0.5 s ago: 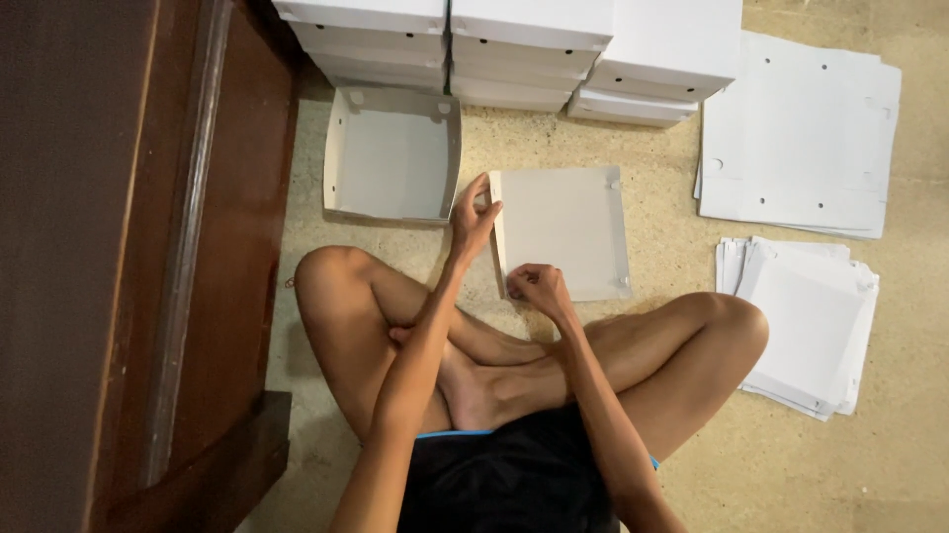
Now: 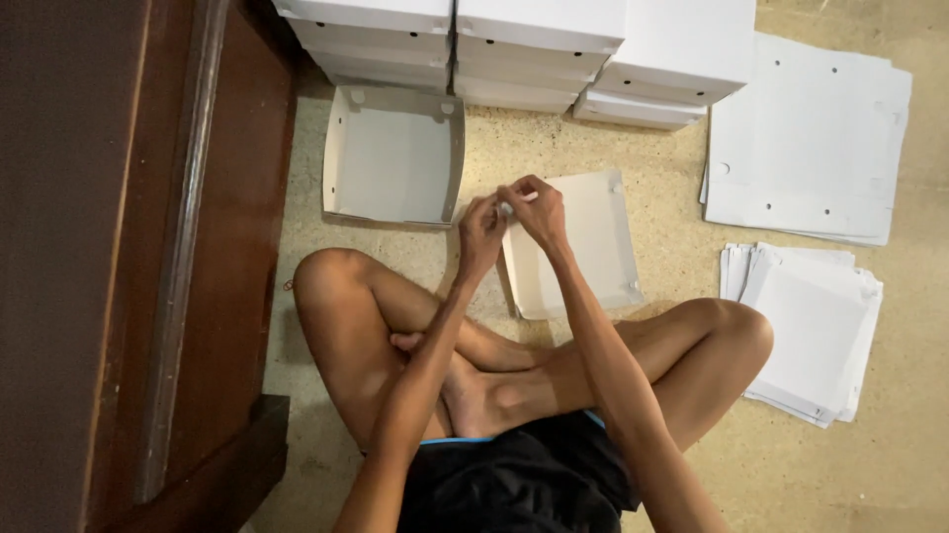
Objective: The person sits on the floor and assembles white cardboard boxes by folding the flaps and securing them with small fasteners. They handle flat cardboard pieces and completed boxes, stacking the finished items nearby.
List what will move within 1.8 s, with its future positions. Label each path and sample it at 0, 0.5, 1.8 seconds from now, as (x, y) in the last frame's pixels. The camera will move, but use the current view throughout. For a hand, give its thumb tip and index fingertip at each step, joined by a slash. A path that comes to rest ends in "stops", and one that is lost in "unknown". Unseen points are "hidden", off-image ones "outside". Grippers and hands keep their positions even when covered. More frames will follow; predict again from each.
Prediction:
left hand: (502, 214)/(505, 192) (511, 221)/(495, 210) (508, 225)/(498, 213)
right hand: (497, 189)/(509, 191) (507, 221)/(511, 210) (505, 230)/(510, 221)

